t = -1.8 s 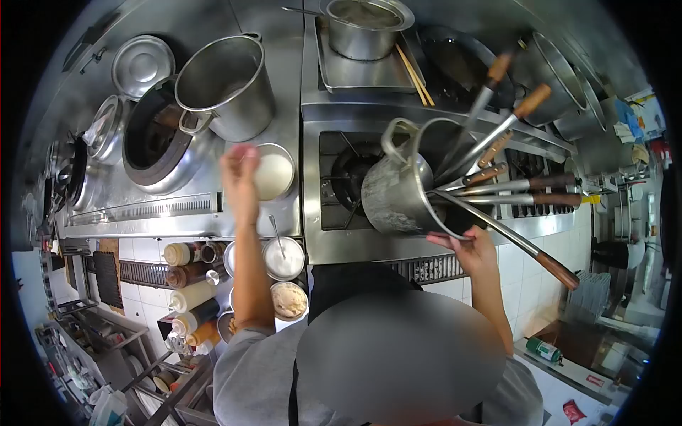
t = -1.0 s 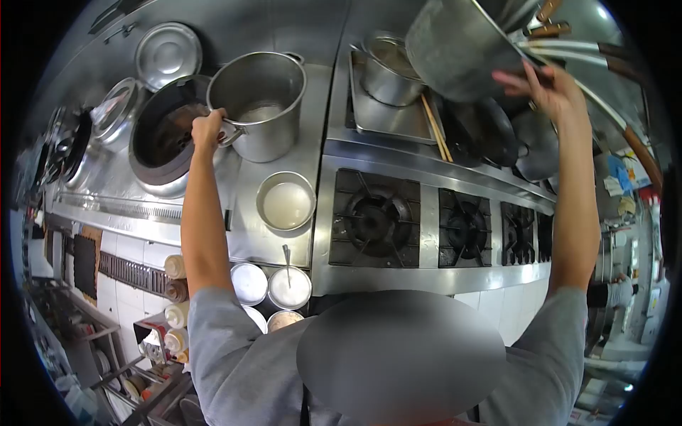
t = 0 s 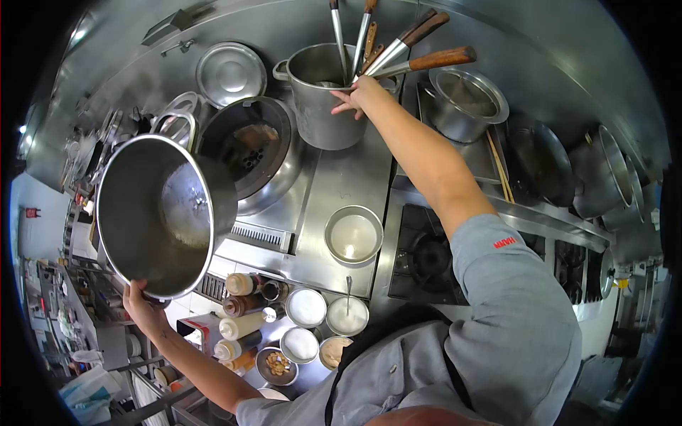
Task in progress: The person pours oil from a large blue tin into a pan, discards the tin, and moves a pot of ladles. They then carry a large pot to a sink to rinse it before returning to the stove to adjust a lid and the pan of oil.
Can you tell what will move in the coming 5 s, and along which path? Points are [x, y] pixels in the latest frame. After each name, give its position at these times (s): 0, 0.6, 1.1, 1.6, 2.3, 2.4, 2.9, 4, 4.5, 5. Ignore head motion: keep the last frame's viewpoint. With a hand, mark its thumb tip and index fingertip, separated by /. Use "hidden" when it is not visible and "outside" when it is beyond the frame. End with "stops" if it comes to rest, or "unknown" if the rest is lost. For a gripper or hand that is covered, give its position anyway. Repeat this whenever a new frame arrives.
steel pot of ladles: [330, 96] [360, 96] [360, 96] [360, 96] hidden hidden hidden hidden hidden hidden
large empty steel stockpot: [163, 213] [217, 216] [492, 265] [591, 350] [604, 366] [603, 367] [620, 344] [657, 268] [657, 257] [654, 269]
left hand: [139, 278]/[140, 272] [179, 279]/[177, 270] [242, 369]/[228, 330] [585, 353]/[589, 334] [612, 356]/[615, 348] [612, 357]/[615, 350] [626, 334]/[628, 328] [654, 271]/[655, 269] [656, 262]/[659, 261] unknown
right hand: [351, 85]/[360, 101] [379, 140]/[387, 111] [518, 328]/[521, 313] [550, 397]/[553, 390] outside [527, 423]/[526, 422] [593, 381]/[595, 379] [636, 303]/[637, 301] [635, 258]/[634, 256] [627, 245]/[626, 245]

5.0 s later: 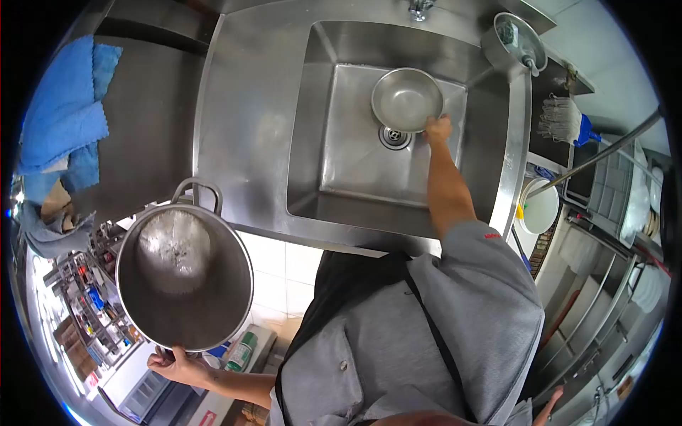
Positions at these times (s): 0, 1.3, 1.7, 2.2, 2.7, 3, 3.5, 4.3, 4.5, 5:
large empty steel stockpot: [184, 275] [277, 215] [407, 143] [397, 147] [420, 179] [424, 178] [424, 178] [424, 178] [428, 177] [395, 89]
steel mixing bowl: [407, 100] [240, 38] stops
chrome faucet handle: hidden outside outside [436, 4] stops
left hand: [172, 338]/[163, 354] [214, 290]/[172, 297] [335, 159]/[301, 150] [368, 154]/[345, 146] [387, 181]/[373, 165] [383, 83]/[384, 89] [392, 48]/[404, 49] [364, 105]/[360, 103] [347, 137]/[341, 129] [328, 170]/[325, 162]
right hand: [429, 114]/[438, 115] outside [424, 11]/[426, 4] [399, 51]/[403, 45] [390, 60]/[388, 64] [389, 51]/[383, 54] [393, 49]/[396, 45] [446, 108]/[451, 95] [454, 147]/[460, 139] [431, 107]/[437, 113]

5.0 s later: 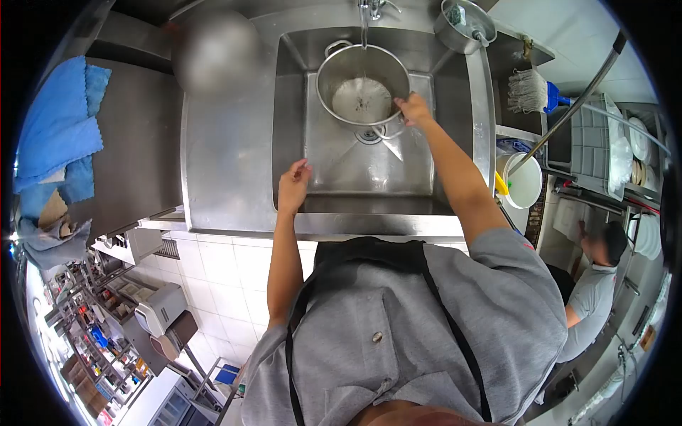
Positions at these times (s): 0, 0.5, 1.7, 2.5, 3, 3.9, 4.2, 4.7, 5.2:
left hand: [311, 165]/[307, 159] [330, 175]/[326, 166] [289, 216]/[290, 213] [255, 305]/[254, 304] [229, 318]/[228, 313] [223, 308]/[224, 305] [223, 303]/[226, 302] [216, 310]/[219, 308] [208, 334]/[212, 332]
right hand: [397, 98]/[404, 103] [418, 125]/[421, 124] [378, 299]/[380, 297] [363, 305]/[364, 298] [296, 276]/[300, 274] [49, 246]/[43, 234] [37, 234]/[38, 217] [96, 288]/[92, 286] [149, 307]/[144, 302]

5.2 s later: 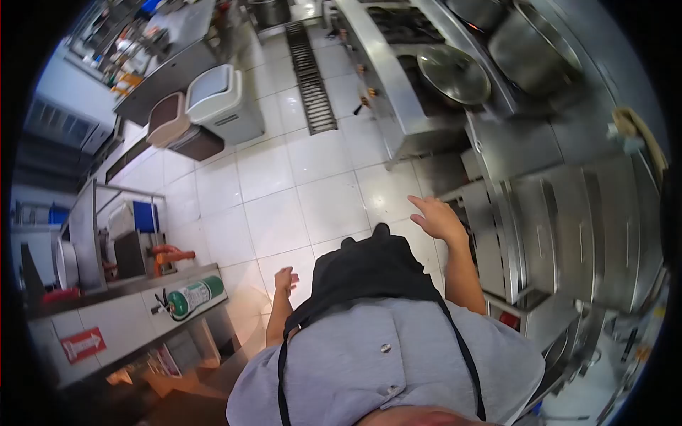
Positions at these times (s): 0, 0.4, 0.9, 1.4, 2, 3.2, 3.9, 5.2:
glass lid with black knob: [454, 75] [454, 75] [454, 75] [454, 75] [429, 30] [401, 25] stops
black ridged pan of oil: [451, 82] [451, 82] [451, 82] [451, 82] [451, 82] [451, 82] [450, 93] [454, 100]
left hand: [292, 265]/[293, 265] [295, 268]/[295, 271] [254, 201]/[257, 207] [238, 150]/[238, 156] [285, 99]/[283, 105] [300, 52]/[298, 58] [315, 67]/[312, 72] [309, 82]/[306, 87]
right hand: [412, 216]/[410, 196] [363, 175]/[361, 162] [433, 72]/[440, 71] [455, 62]/[468, 64] [419, 14]/[430, 14] [413, 14]/[419, 16] [474, 122]/[481, 121] [465, 125]/[472, 127]

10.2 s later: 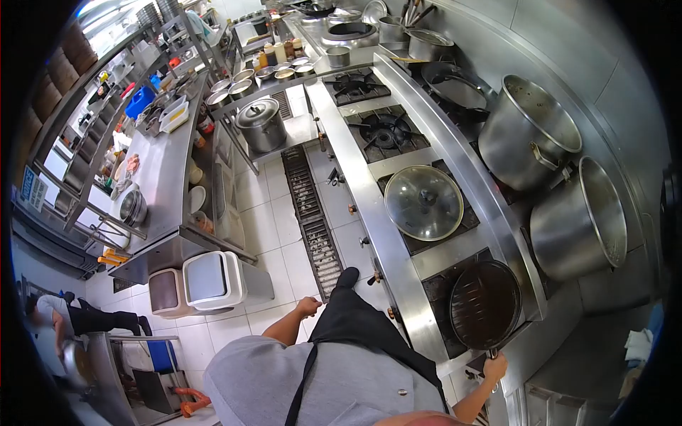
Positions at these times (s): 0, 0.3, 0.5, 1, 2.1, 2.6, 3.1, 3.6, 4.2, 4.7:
left hand: [322, 301]/[319, 304] [321, 303]/[319, 306] [320, 303]/[319, 307] [321, 295]/[319, 298] [434, 196]/[431, 179] [435, 202]/[437, 184] [424, 205]/[419, 185] [445, 238]/[446, 228] [473, 263]/[473, 259] [474, 264]/[473, 260]
right hand: [494, 355]/[496, 353] [492, 357]/[496, 354] [492, 358]/[497, 352] [499, 353]/[520, 342] [464, 404]/[472, 403] [448, 410]/[454, 408] [471, 395]/[475, 392] [489, 369]/[502, 363] [490, 359]/[496, 358] [490, 357]/[495, 356]

